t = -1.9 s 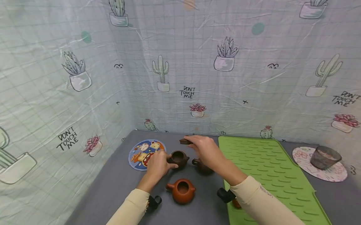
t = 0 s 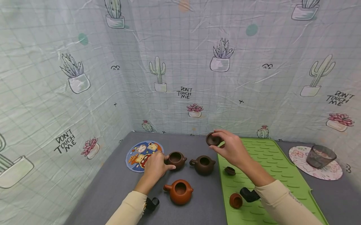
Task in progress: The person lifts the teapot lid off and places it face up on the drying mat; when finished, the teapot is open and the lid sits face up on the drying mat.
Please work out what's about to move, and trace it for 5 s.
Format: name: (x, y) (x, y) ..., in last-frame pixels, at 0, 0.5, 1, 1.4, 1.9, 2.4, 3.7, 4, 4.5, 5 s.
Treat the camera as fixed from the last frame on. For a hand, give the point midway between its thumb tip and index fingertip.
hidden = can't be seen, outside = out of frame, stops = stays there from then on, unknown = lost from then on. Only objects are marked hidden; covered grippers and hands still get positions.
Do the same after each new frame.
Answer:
dark brown teapot lid: (213, 139) (220, 138) (225, 137) (228, 141) (228, 147) (226, 152) (224, 155) stops
right hand: (210, 142) (217, 140) (222, 140) (225, 144) (226, 150) (224, 155) (223, 157) stops

